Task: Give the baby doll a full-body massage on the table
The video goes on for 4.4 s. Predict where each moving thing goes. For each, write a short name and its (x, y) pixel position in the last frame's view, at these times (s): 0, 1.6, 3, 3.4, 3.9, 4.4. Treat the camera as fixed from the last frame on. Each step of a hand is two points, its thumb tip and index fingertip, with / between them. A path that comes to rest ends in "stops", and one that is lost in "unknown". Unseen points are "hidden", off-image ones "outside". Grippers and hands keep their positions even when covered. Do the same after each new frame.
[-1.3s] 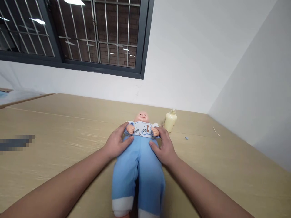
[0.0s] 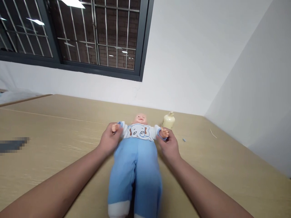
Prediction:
left hand: (122, 129)/(120, 128) (130, 142)/(131, 128) (127, 136)/(126, 126) (131, 139)/(130, 128) (114, 127)/(112, 127) (125, 132)/(123, 125)
right hand: (157, 136)/(160, 129) (149, 146)/(150, 131) (150, 143)/(154, 128) (145, 147)/(147, 132) (168, 132)/(167, 131) (158, 136)/(161, 128)

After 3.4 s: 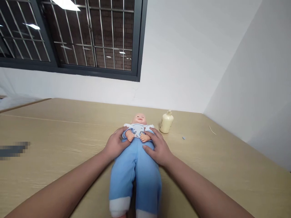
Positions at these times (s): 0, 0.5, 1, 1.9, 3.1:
baby doll in blue and white outfit: (138, 148) (138, 147) (138, 147) (137, 147) (148, 147)
left hand: (131, 139)/(129, 129) (113, 129)/(111, 129) (124, 133)/(122, 126) (115, 126)/(114, 128) (133, 179)/(145, 163)
right hand: (144, 147)/(146, 132) (167, 130)/(166, 130) (157, 135)/(160, 127) unknown

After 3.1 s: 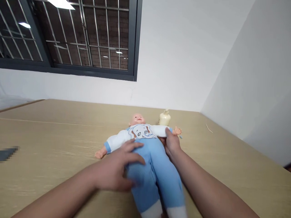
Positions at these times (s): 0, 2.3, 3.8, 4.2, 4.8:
left hand: (129, 181)/(142, 164) (142, 202)/(158, 198) outside/(159, 212) (135, 162)/(144, 155) (135, 177)/(145, 166)
right hand: (166, 128)/(165, 129) (147, 139)/(163, 122) unknown

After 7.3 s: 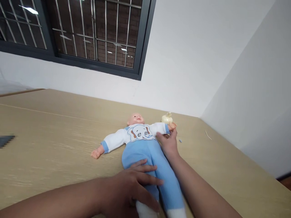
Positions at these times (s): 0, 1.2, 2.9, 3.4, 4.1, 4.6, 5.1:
baby doll in blue and white outfit: (142, 149) (140, 150) (139, 148) (139, 148) (139, 144) (139, 148) (139, 146)
left hand: outside/(158, 217) (141, 201)/(155, 190) unknown
right hand: (158, 133)/(168, 125) (156, 135)/(163, 124) (164, 132)/(163, 131) (150, 139)/(160, 125) (148, 145)/(144, 132) (164, 131)/(166, 129) (157, 135)/(153, 137)

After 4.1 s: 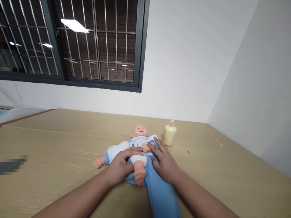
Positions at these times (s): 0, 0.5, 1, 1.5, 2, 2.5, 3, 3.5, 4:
baby doll in blue and white outfit: (144, 159) (144, 163) (145, 161) (139, 163) (136, 164) (135, 163) (135, 161) (135, 163) (135, 163)
left hand: (139, 167)/(142, 158) outside/(160, 216) outside/(164, 216) (131, 151)/(126, 142) (130, 147)/(121, 143) (132, 153)/(125, 140) (133, 153)/(133, 143) (132, 151)/(125, 143) (132, 152)/(127, 140)
right hand: (154, 159)/(148, 145) (170, 142)/(171, 140) (162, 147)/(158, 150) (153, 155)/(151, 156) unknown

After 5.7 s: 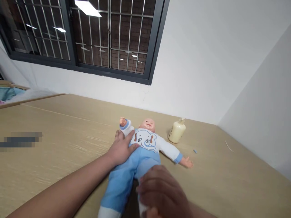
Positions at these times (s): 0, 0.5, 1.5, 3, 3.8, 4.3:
left hand: (137, 144)/(133, 132) (140, 147)/(140, 136) (138, 144)/(130, 132) (140, 146)/(131, 131) (139, 147)/(138, 135) (139, 145)/(129, 131)
right hand: (146, 216)/(142, 207) (153, 154)/(152, 146) outside unknown

